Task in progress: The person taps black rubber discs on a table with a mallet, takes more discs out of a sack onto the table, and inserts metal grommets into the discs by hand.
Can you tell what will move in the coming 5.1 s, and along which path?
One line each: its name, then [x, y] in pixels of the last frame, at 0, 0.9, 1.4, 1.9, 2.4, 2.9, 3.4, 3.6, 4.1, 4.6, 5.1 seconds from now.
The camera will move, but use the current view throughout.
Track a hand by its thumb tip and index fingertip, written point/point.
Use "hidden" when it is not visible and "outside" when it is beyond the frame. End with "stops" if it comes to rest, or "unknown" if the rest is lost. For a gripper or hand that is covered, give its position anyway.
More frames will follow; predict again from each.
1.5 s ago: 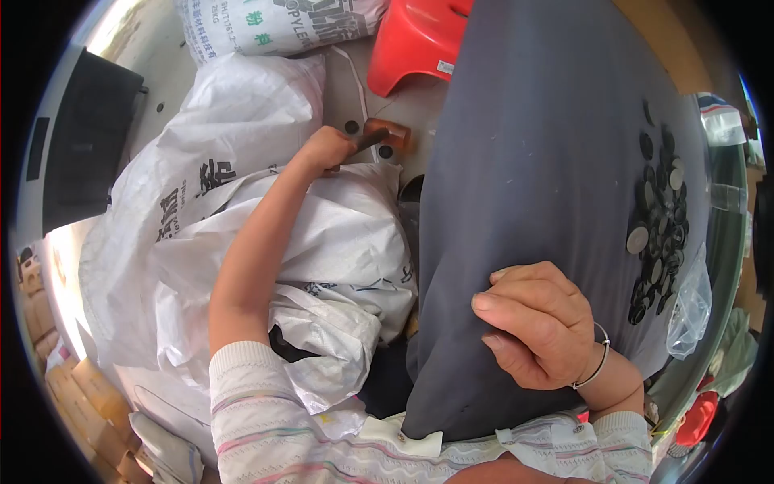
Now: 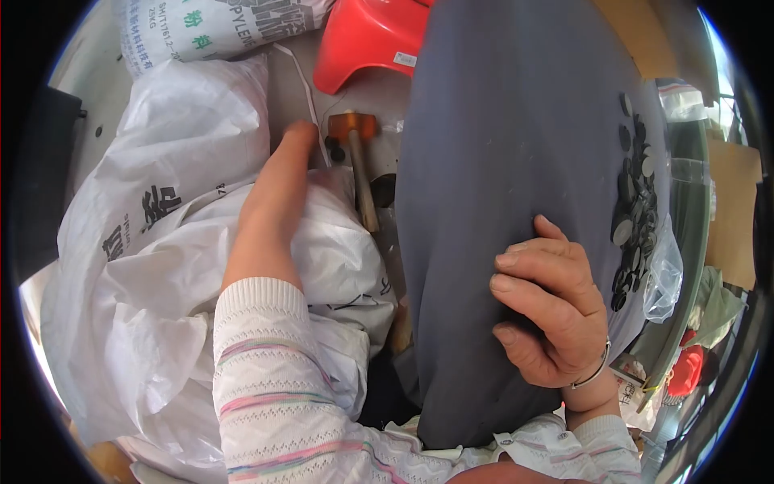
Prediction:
orange-headed mallet with wooden handle: [354, 140] [354, 140] [354, 140] [354, 140] [354, 140] [354, 140] [354, 140] [354, 140] [354, 140] [354, 140] [319, 52]
small handful of black rubber discs: [337, 154] hidden hidden [609, 93] hidden hidden hidden hidden hidden hidden hidden
black rubber disc: [331, 143] [331, 143] [331, 143] [331, 143] [331, 143] [349, 102] [382, 39] [402, 7] hidden hidden hidden
left hand: [307, 143]/[307, 143] [334, 153]/[335, 153] [327, 153]/[326, 154] [559, 98]/[583, 102] [396, 30]/[410, 33] [321, 154]/[330, 142] [311, 110]/[313, 109] [368, 22]/[372, 19] [376, 30]/[379, 28] [360, 151]/[356, 152] [334, 92]/[337, 83]
right hand: [495, 326]/[491, 285] [488, 335]/[485, 294] [482, 334]/[475, 294] [497, 333]/[501, 305] [489, 333]/[488, 309] [490, 331]/[484, 292] [494, 332]/[499, 297] [495, 333]/[502, 302] [501, 333]/[498, 317] [492, 337]/[491, 316] [510, 341]/[506, 323]

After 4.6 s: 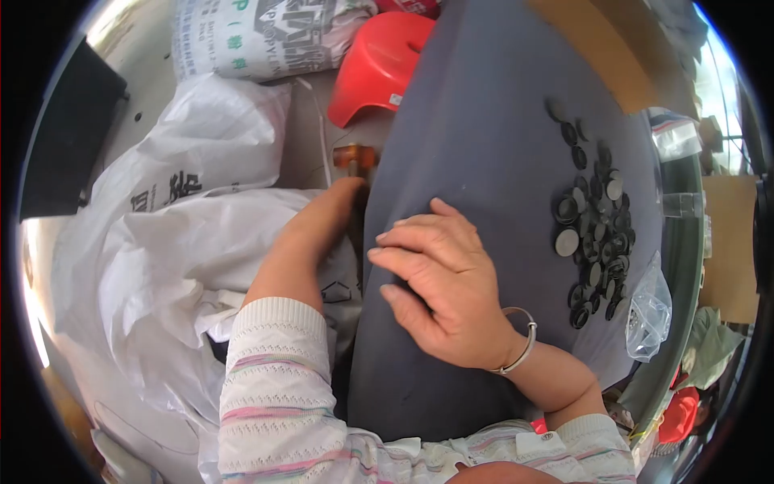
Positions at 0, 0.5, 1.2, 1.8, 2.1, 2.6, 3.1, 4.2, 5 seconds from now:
orange-headed mallet with wooden handle: [356, 161] [316, 91] [668, 357] [636, 357] [656, 375] stops
left hand: [356, 181]/[354, 181] [325, 121]/[328, 115] [604, 365]/[625, 341] [581, 296]/[575, 269] [571, 322]/[570, 305] [590, 218]/[604, 197] [572, 210]/[587, 190] [554, 114]/[549, 105] [556, 92]/[551, 85]
right hand: [391, 290]/[379, 259] [401, 290]/[399, 274] [639, 369]/[654, 350] [634, 360]/[643, 347] [647, 337]/[656, 320] [583, 241]/[591, 217] [579, 240]/[588, 214] [601, 162]/[601, 148] [591, 110]/[578, 102]

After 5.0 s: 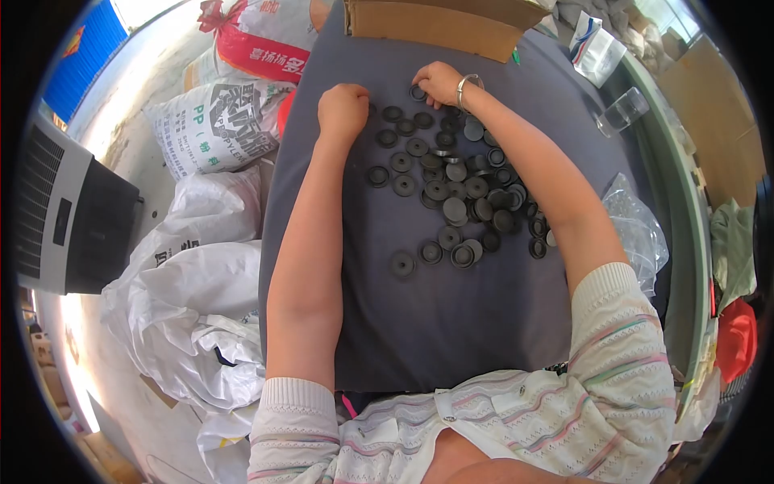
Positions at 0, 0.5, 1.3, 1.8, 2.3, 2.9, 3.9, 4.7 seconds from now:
black rubber disc: hidden hidden hidden [462, 77] [473, 92] stops
black rubber disc: hidden hidden [468, 130] [468, 130] [468, 128] [504, 99] [494, 100] hidden
left hand: [362, 94]/[364, 91] [355, 67]/[352, 59] [348, 162]/[348, 156] stops
right hand: [420, 83]/[413, 84] [470, 100]/[465, 90] [439, 93]/[441, 82] [456, 88]/[457, 77] [481, 127]/[460, 113] [498, 97]/[500, 99] [494, 110]/[491, 102] [497, 115]/[491, 107]

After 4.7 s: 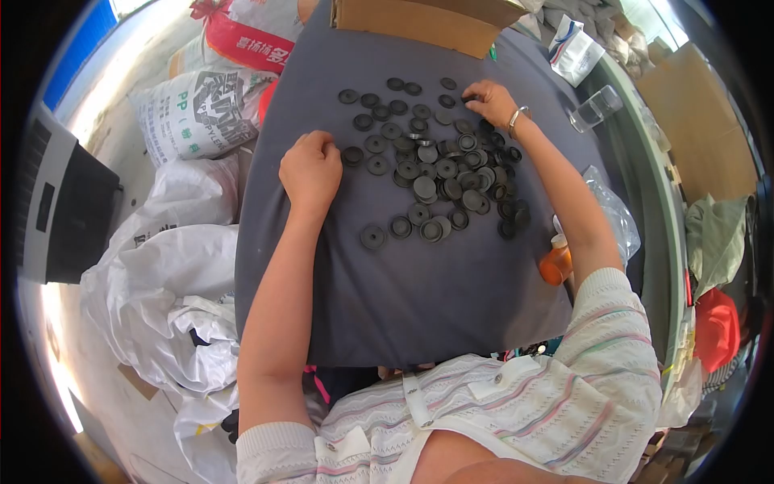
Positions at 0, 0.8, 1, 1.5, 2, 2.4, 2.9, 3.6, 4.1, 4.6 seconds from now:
black rubber disc: hidden hidden hidden [416, 129] [427, 78] stops
right hand: [470, 105]/[464, 98] [445, 114]/[439, 103] [439, 119]/[432, 108] [417, 126]/[412, 121] [428, 68]/[426, 68] [429, 137]/[426, 124] [425, 133]/[423, 120] [340, 121]/[338, 117] [422, 164]/[419, 150] [374, 206]/[373, 183]

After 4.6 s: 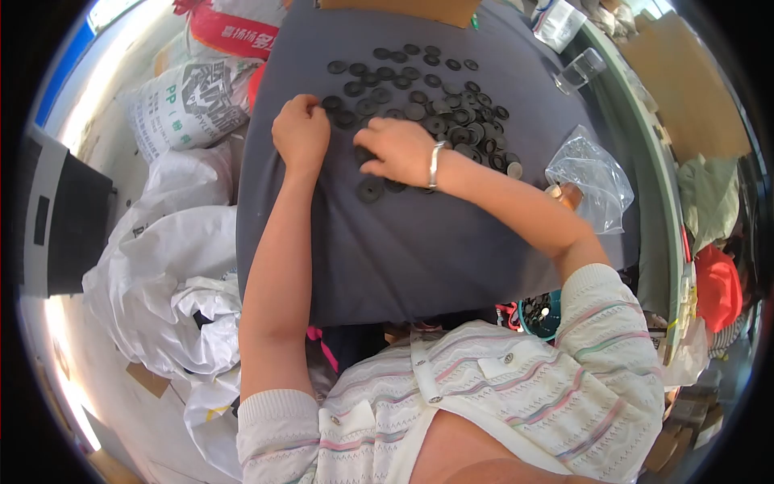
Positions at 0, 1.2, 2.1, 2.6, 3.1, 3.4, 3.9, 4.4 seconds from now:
left hand: [313, 107]/[312, 100] [314, 108]/[315, 102] [315, 107]/[315, 102] [315, 108]/[315, 103] [328, 107]/[328, 100] [344, 115]/[346, 108] [407, 145]/[415, 125] [397, 165]/[405, 148]
right hand: [369, 162]/[366, 141] [455, 80]/[457, 70] [494, 73]/[491, 69] [456, 143]/[452, 114] [455, 218]/[449, 176] [442, 112]/[435, 93] [463, 110]/[451, 101] [447, 94]/[444, 87]

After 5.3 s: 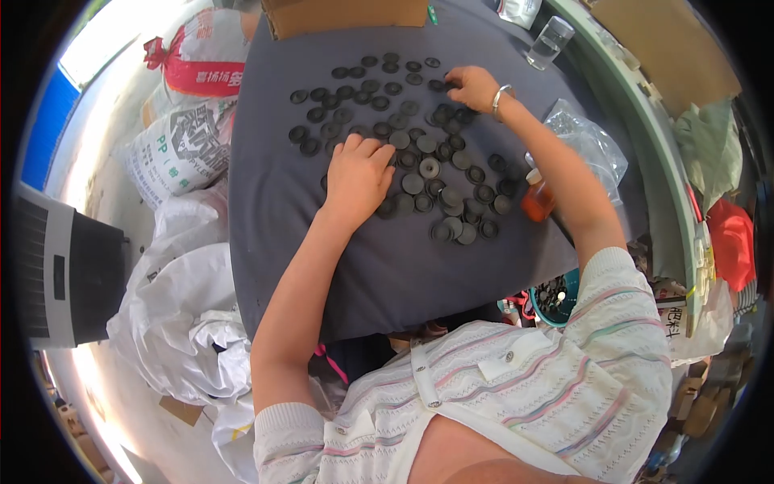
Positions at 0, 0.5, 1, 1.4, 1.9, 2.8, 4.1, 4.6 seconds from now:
left hand: [388, 171]/[393, 151] [310, 155]/[302, 140] [310, 173]/[300, 156] [306, 173]/[296, 160] [337, 172]/[335, 151] [327, 168]/[325, 166] [409, 218]/[413, 196] [413, 237]/[420, 218]
right hand: [448, 94]/[445, 82] [422, 99]/[418, 85] [350, 164]/[346, 148] [365, 119]/[358, 102] [379, 136]/[367, 122] [388, 180]/[385, 175] [445, 207]/[442, 191] [455, 209]/[447, 185]

